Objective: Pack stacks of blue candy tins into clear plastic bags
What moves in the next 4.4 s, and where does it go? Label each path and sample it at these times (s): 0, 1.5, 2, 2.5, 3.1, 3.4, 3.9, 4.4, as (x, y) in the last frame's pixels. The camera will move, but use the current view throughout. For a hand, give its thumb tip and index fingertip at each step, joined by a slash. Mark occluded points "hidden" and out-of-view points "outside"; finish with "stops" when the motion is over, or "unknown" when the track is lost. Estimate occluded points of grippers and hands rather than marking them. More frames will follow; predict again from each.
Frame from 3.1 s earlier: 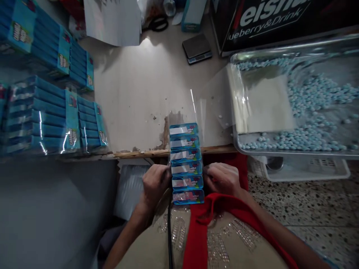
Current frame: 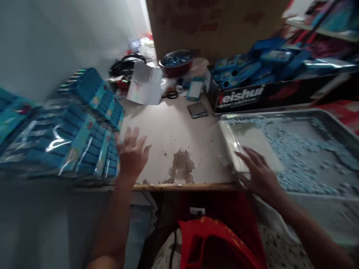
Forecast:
stack of blue candy tins: (84, 87) hidden hidden (183, 184) (191, 201) stops
clear plastic bag: hidden (226, 148) (237, 145) (220, 126) (170, 150) (176, 152) (182, 145) (183, 145)
right hand: (234, 170)/(230, 157) (232, 153)/(228, 151) (238, 146)/(231, 147) (234, 133)/(240, 139) (189, 147)/(187, 152) (190, 149)/(188, 154) (191, 157)/(194, 160) (199, 167)/(197, 168)

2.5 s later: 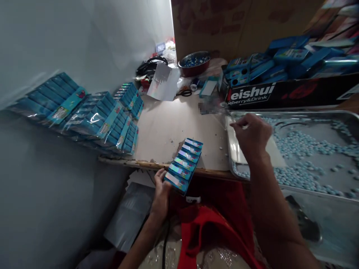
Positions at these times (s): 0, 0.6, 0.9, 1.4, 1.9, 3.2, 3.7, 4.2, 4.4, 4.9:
stack of blue candy tins: (184, 166) (189, 183) (189, 183) (189, 183) (189, 183) (189, 172) (190, 174) (189, 175) (190, 177) (192, 179)
clear plastic bag: (220, 116) (177, 136) (182, 139) (187, 134) (187, 132) (184, 129) (185, 131) (187, 127) (187, 128) (190, 128)
left hand: (174, 177)/(166, 169) (172, 179)/(174, 172) (180, 143)/(179, 140) (182, 141)/(181, 144) (176, 146)/(178, 147) (173, 144)/(175, 144) (171, 157)/(173, 152) (177, 152)/(175, 146) (176, 150)/(177, 148) (176, 150)/(178, 150)
right hand: (232, 123)/(236, 128) (193, 135)/(191, 140) (194, 138)/(192, 142) (195, 145)/(198, 148) (198, 151)/(197, 153) (195, 145)/(194, 148) (199, 157)/(195, 154) (198, 148)/(195, 148) (198, 148)/(195, 148) (202, 147)/(202, 149)

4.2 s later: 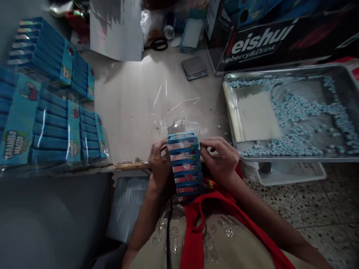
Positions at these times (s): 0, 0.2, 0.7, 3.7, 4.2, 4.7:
stack of blue candy tins: (186, 165) (187, 167) (188, 168) (180, 171) (185, 165) (188, 166)
clear plastic bag: (178, 112) (178, 114) (182, 112) (187, 112) (194, 115) (194, 114)
left hand: (169, 149)/(166, 142) (168, 147)/(168, 144) (168, 148)/(171, 146) (168, 152)/(168, 155) (175, 147)/(175, 149) (175, 145)/(178, 146)
right hand: (203, 144)/(200, 146) (203, 144)/(199, 145) (202, 137)/(202, 139) (197, 148)/(199, 154) (208, 141)/(208, 145) (206, 142)/(204, 146)

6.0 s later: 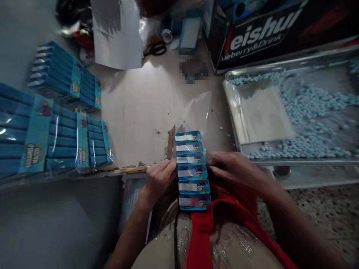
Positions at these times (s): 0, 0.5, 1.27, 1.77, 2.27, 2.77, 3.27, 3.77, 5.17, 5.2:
stack of blue candy tins: (192, 170) (186, 169) (183, 164) (183, 165) (188, 166) (186, 137) (189, 144) (189, 151) (188, 144) (188, 144)
clear plastic bag: (191, 134) (186, 138) (186, 145) (186, 146) (190, 155) (188, 134) (189, 140) (189, 146) (187, 137) (187, 137)
right hand: (210, 163)/(215, 168) (182, 87)/(188, 95) (204, 151)/(204, 152) unknown

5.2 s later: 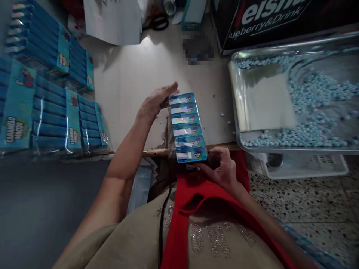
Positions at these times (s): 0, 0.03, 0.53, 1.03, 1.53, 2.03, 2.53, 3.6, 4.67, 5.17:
stack of blue candy tins: (187, 128) (187, 128) (189, 127) (189, 126) (188, 127) (179, 131) (178, 130) (190, 142) (193, 133) (182, 136)
clear plastic bag: (186, 120) (186, 121) (188, 118) (188, 117) (188, 119) (171, 123) (171, 122) (179, 129) (181, 126) (172, 123)
left hand: (183, 84)/(178, 91) (184, 86)/(179, 92) (194, 86)/(190, 85) (182, 76)/(181, 89) (179, 78)/(176, 89) (141, 90)/(148, 104) (169, 91)/(166, 97) (172, 90)/(168, 104) (139, 87)/(146, 104) (138, 66)/(155, 95)
right hand: (196, 162)/(209, 154) (196, 161)/(209, 152) (198, 155)/(205, 142) (198, 158)/(211, 140) (199, 159)/(203, 162) (206, 157)/(204, 151) (199, 157)/(201, 156) (208, 170)/(208, 166) (208, 162)/(212, 165) unknown

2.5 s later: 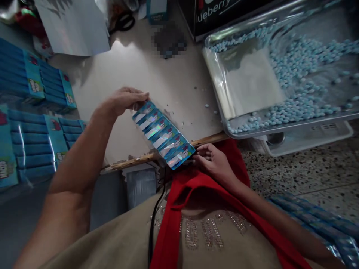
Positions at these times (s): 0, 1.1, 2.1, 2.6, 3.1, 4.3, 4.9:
stack of blue candy tins: (164, 135) (176, 145) (178, 136) (171, 139) (170, 142) (175, 139) (175, 141)
clear plastic bag: (158, 127) (166, 133) (168, 129) (159, 128) (157, 129) (165, 131) (164, 126)
left hand: (147, 97)/(145, 104) (148, 96)/(147, 111) (115, 101)/(127, 115) (105, 82)/(133, 105) (132, 84)/(135, 101) (149, 90)/(145, 103) (144, 86)/(141, 98)
right hand: (189, 157)/(194, 155) (201, 168)/(202, 164) (198, 161)/(204, 162) unknown

